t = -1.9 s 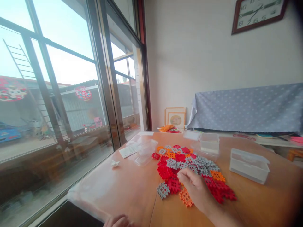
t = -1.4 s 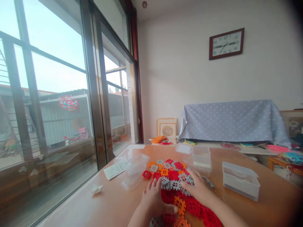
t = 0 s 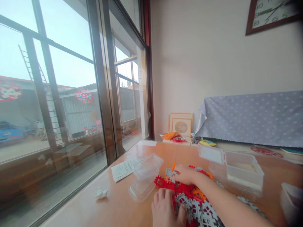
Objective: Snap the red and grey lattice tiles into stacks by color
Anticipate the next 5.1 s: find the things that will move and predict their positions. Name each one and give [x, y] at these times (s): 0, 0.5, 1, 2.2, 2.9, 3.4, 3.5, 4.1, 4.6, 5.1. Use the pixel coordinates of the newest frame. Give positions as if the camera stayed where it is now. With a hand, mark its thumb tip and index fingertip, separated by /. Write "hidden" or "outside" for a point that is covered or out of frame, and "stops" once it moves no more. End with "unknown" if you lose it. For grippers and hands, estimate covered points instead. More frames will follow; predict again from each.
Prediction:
pile of red, grey and orange lattice tiles: [192, 199] [206, 213] [203, 214] outside outside outside outside outside outside outside
left hand: [184, 209]/[177, 199] [184, 208]/[177, 195] [182, 202]/[181, 196] outside/[191, 195] [197, 222]/[196, 208] [194, 214]/[185, 201] [193, 214]/[185, 202] [194, 208]/[191, 202] [188, 196]/[192, 195] [209, 226]/[195, 195]

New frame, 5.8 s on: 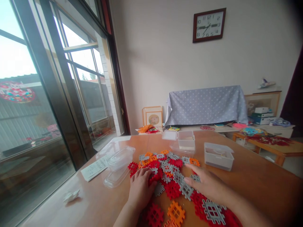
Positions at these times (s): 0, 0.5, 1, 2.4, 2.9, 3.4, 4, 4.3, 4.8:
pile of red, grey and orange lattice tiles: [169, 184] [169, 182] [161, 175] [163, 182] [160, 182] [158, 172] stops
solid red square tile: hidden hidden hidden hidden hidden hidden [184, 181] [182, 182] [197, 174]
left hand: [155, 183]/[154, 172] [148, 172]/[144, 165] [158, 176]/[153, 167] [160, 182]/[165, 177] [156, 164]/[154, 160] [167, 169]/[166, 166] [178, 190]/[180, 177] [174, 189]/[176, 179] [166, 184]/[167, 176]
right hand: [187, 180]/[184, 165] outside/[190, 191] [170, 192]/[164, 173] [204, 207]/[198, 178] [191, 208]/[183, 190] [181, 178]/[177, 178] [190, 186]/[183, 171] [188, 187]/[180, 174] [199, 168]/[194, 171]

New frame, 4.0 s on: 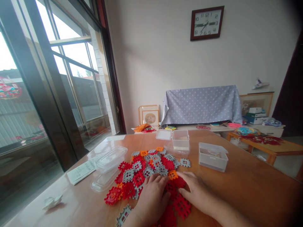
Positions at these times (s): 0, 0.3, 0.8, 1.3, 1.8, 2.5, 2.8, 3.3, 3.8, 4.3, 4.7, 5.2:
solid red square tile: [176, 184] [173, 186] [190, 177] [190, 180] hidden hidden hidden [191, 185] [191, 185] hidden hidden hidden
solid red square tile: hidden hidden hidden hidden hidden hidden [179, 182] [193, 175] [192, 181] [192, 181] [192, 180] [190, 182]
left hand: [169, 194]/[172, 180] [165, 194]/[168, 182] [157, 188]/[159, 179] [162, 190]/[165, 181] [175, 201]/[176, 196] [170, 196]/[169, 197] [169, 195]/[167, 196] [169, 191]/[169, 190] [168, 189]/[169, 189] [169, 189]/[169, 189] [176, 200]/[176, 193] [186, 224]/[187, 207]
right hand: [182, 189]/[176, 173] [180, 191]/[173, 176] [192, 170]/[187, 173] [190, 182]/[186, 178] [185, 193]/[171, 182] [179, 185]/[171, 174] [181, 188]/[173, 173] [192, 166]/[187, 167] [195, 186]/[186, 171] [194, 186]/[187, 171] [193, 187]/[186, 172] [193, 189]/[183, 176]

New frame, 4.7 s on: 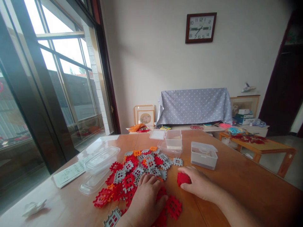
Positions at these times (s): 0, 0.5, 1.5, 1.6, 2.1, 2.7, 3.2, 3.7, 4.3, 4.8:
pile of red, grey and orange lattice tiles: [138, 178] [138, 177] [135, 185] [134, 185] [134, 178] stops
solid red square tile: [184, 179] [182, 181] [177, 188] hidden hidden hidden hidden hidden hidden hidden
solid red square tile: hidden hidden hidden hidden [156, 162] [154, 162] [150, 167] [158, 180] [180, 179] [181, 180]
left hand: [167, 199]/[167, 193] [176, 223]/[177, 206] [148, 182]/[153, 182] [144, 180]/[149, 179] [146, 187]/[150, 186] [145, 185]/[149, 184] [147, 173]/[147, 169] [157, 179]/[153, 177] [156, 175]/[154, 177] [156, 175]/[154, 178]
right hand: [185, 185]/[178, 171] [185, 188]/[176, 175] [178, 193]/[166, 187] [174, 192]/[167, 190] [161, 182]/[161, 185] [159, 167]/[152, 163] [153, 163]/[150, 161] [165, 185]/[155, 169] [184, 184]/[178, 173] [185, 188]/[178, 175]

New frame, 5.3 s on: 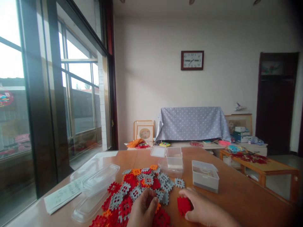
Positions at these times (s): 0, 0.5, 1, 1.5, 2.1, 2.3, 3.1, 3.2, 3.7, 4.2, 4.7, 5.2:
left hand: [160, 196]/[157, 200] [164, 202]/[160, 207] [163, 202]/[160, 207] [161, 202]/[160, 207] [160, 201]/[160, 207] [160, 201]/[160, 206] [158, 200]/[159, 204] [158, 200]/[159, 204] [159, 200]/[159, 204] [159, 200]/[160, 205] [159, 199]/[159, 204] [156, 203]/[158, 204]
right hand: [191, 217]/[180, 198] [192, 217]/[180, 201] [192, 218]/[179, 198] [193, 220]/[178, 201] [191, 221]/[179, 197] [191, 220]/[179, 196] [191, 218]/[180, 200] [190, 218]/[180, 200] [190, 215]/[179, 194] [190, 216]/[179, 193] [191, 218]/[179, 195] [185, 204]/[179, 192]

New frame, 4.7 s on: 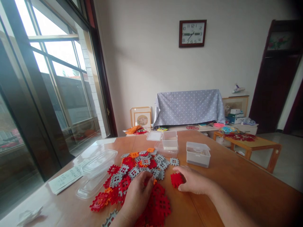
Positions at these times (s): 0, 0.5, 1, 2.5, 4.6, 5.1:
pile of red, grey and orange lattice tiles: [134, 181] [134, 181] [131, 183] [134, 187] [130, 186] [130, 186]
left hand: [153, 178]/[154, 181] [150, 181]/[153, 181] [153, 189]/[153, 180] [136, 178]/[140, 174] unknown
right hand: [182, 189]/[173, 172] [177, 180]/[173, 170] [168, 179]/[163, 178] [175, 170]/[171, 168] [151, 172]/[147, 171] [154, 185]/[150, 173]

